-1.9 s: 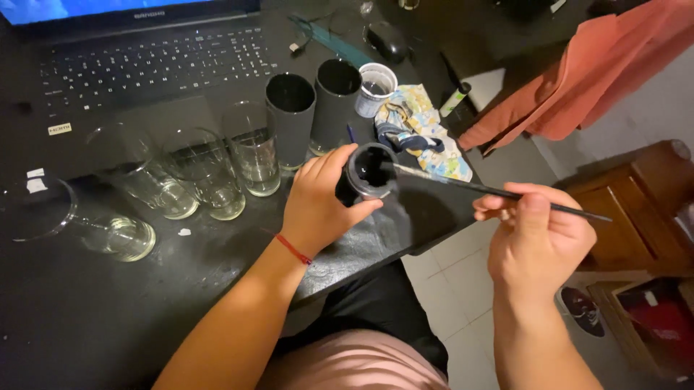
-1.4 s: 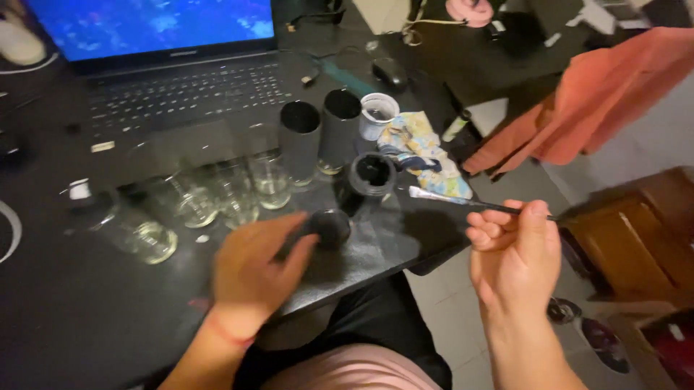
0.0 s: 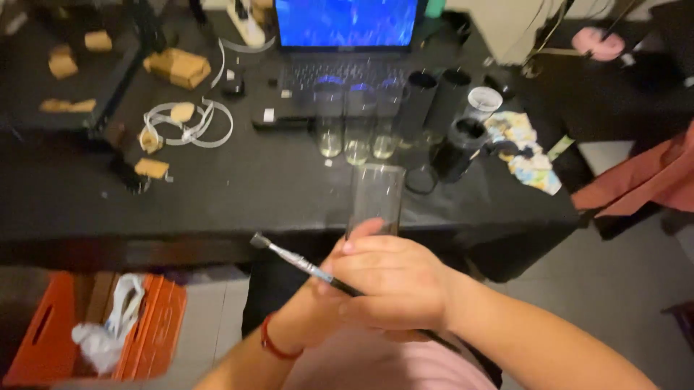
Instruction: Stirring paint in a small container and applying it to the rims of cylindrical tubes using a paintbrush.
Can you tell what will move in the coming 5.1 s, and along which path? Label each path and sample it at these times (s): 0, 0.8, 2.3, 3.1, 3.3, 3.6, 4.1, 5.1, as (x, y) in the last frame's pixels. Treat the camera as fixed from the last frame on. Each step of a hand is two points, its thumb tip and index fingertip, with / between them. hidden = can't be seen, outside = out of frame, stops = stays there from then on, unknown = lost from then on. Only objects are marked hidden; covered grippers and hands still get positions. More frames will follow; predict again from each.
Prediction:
black-handled paintbrush: (345, 287) (475, 285) (477, 299) (475, 287) (480, 293) (477, 297) (468, 295) (466, 259)
tall clear glass: (374, 211) (359, 229) (345, 227) (345, 228) (341, 227) (337, 231) (334, 238) (338, 227)
left hand: (371, 265)/(378, 238) (364, 288)/(373, 215) (353, 292)/(360, 214) (357, 298)/(354, 219) (351, 295)/(349, 218) (350, 301)/(344, 224) (341, 305)/(343, 234) (346, 293)/(345, 219)
right hand: (333, 297)/(333, 283) (476, 312)/(441, 260) (467, 307)/(438, 280) (433, 272)/(412, 256) (446, 286)/(427, 277) (430, 278)/(412, 266) (439, 298)/(408, 269) (418, 251)/(405, 244)

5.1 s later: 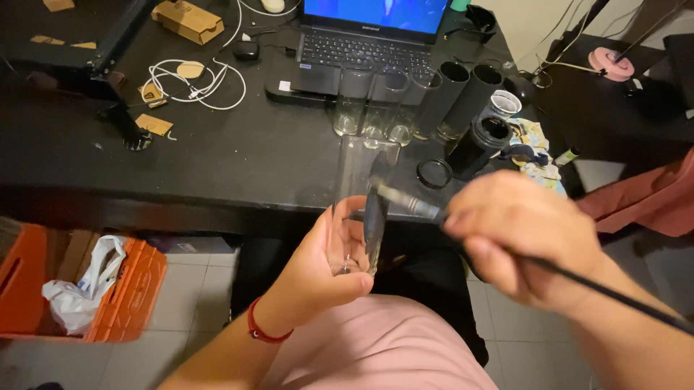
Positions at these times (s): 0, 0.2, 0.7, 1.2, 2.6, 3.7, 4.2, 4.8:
black-handled paintbrush: (526, 256) (520, 283) (534, 265) (518, 291) (493, 330) (488, 321) (519, 288) (553, 287)
tall clear glass: (362, 210) (362, 209) (369, 208) (374, 210) (380, 213) (377, 209) (378, 206) (372, 213)
left hand: (367, 279)/(368, 203) (365, 278)/(368, 204) (370, 278)/(369, 206) (375, 280)/(367, 205) (382, 290)/(369, 198) (374, 281)/(353, 189) (375, 273)/(361, 223) (361, 292)/(357, 247)
right hand: (473, 243)/(453, 234) (475, 274)/(449, 265) (498, 261)/(472, 246) (475, 278)/(448, 271) (471, 319)/(448, 305) (465, 303)/(444, 295) (483, 267)/(467, 249) (611, 337)/(572, 293)

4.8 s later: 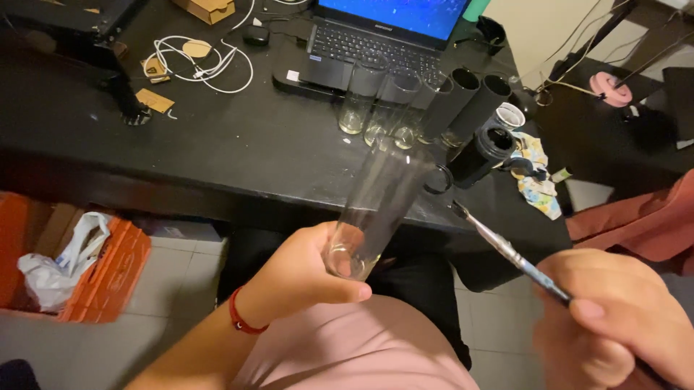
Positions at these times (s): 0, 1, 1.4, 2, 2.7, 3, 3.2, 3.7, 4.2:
black-handled paintbrush: (564, 298) (504, 296) (509, 286) (478, 270) (542, 275) (560, 287) (507, 309) (589, 300) (559, 309)
tall clear glass: (377, 211) (388, 196) (388, 192) (385, 190) (385, 190) (383, 189) (386, 198) (392, 217) (384, 213)
left hand: (361, 289)/(358, 245) (371, 262)/(341, 253) (369, 256)/(342, 240) (372, 256)/(346, 238) (370, 257)/(352, 239) (367, 258)/(342, 250) (360, 260)/(351, 257) (332, 252)/(372, 289) (357, 286)/(358, 286)
right hand: (621, 352)/(582, 306) (477, 284)/(467, 263) (480, 266)/(470, 257) (467, 256)/(463, 235) (509, 261)/(489, 239) (526, 265)/(503, 250) (490, 293)/(466, 277) (568, 280)/(543, 255) (519, 280)/(498, 264)

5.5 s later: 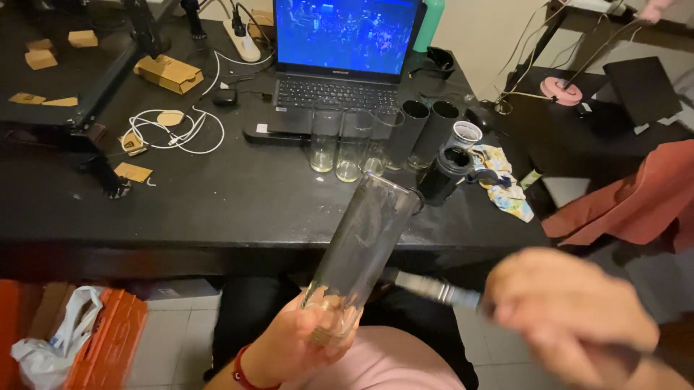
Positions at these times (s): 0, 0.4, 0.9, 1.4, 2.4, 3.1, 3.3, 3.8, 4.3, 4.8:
black-handled paintbrush: (537, 316) (555, 298) (622, 226) (618, 234) (602, 220) (564, 245) (512, 261) (544, 240) (458, 317) (585, 156)
tall clear glass: (361, 256) (359, 263) (366, 266) (368, 267) (354, 254) (353, 243) (358, 241) (357, 239) (355, 232) (329, 226)
left hand: (338, 324)/(323, 329) (327, 330)/(324, 319) (322, 330)/(360, 295) (348, 335)/(343, 323) (341, 323)/(314, 313) (341, 306)/(305, 297) (345, 307)/(312, 294) (346, 302)/(310, 288) (347, 295)/(310, 283) (313, 291)/(325, 277)
right hand: (531, 319)/(503, 307) (565, 289)/(528, 275) (603, 226)/(575, 216) (570, 230)/(542, 227) (558, 207)/(538, 199) (523, 230)/(504, 225) (479, 249)/(459, 247) (508, 223)/(490, 217) (436, 308)/(421, 299) (560, 148)/(557, 153)

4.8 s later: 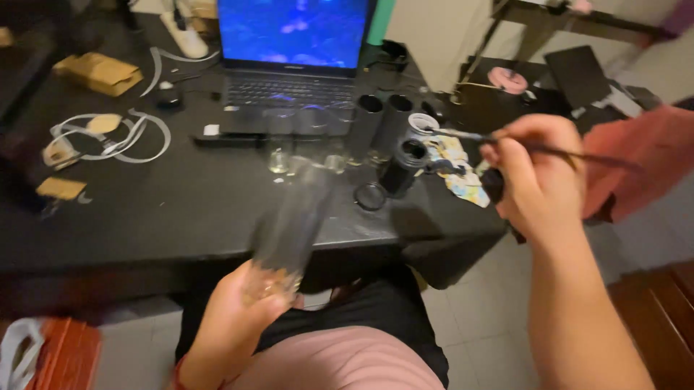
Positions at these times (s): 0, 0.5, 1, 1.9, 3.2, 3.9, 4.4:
black-handled paintbrush: (531, 147) (455, 125) (432, 133) (494, 106) (431, 246) (432, 307) (443, 271)
tall clear glass: (291, 233) (269, 233) (253, 233) (271, 228) (306, 237) (301, 236) (306, 241)
left hand: (278, 304)/(290, 287) (271, 296)/(255, 299) (247, 295)/(243, 291) (268, 271)/(255, 294) (262, 284)/(314, 312) (259, 286)/(309, 315) (260, 290)/(311, 319)
right hand: (509, 141)/(506, 146) (445, 130)/(442, 137) (418, 147)/(419, 149) (482, 108)/(479, 113) (409, 242)/(407, 230) (400, 293)/(396, 277) (411, 273)/(406, 266)

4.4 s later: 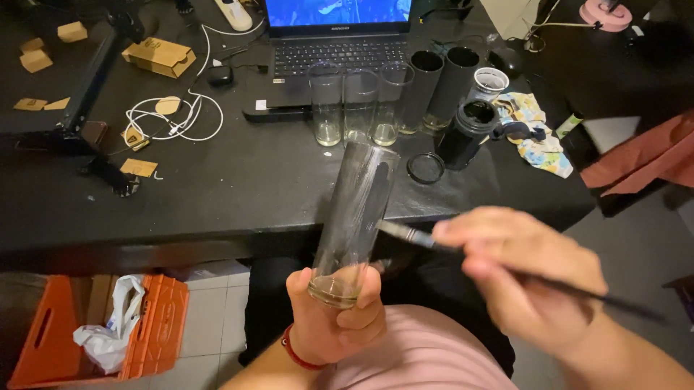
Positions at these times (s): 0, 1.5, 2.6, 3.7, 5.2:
black-handled paintbrush: (515, 271) (580, 223) (592, 263) (630, 311) (494, 87)
tall clear glass: (354, 224) (360, 246) (374, 258) (400, 227) (296, 240)
left hand: (307, 274)/(360, 305) (305, 288)/(353, 327) (319, 297)/(359, 335) (392, 306)/(385, 273) (349, 296)/(349, 264)
right hand: (473, 270)/(467, 261) (548, 226)/(546, 210) (575, 250)/(570, 241) outside/(676, 307) (480, 98)/(493, 107)

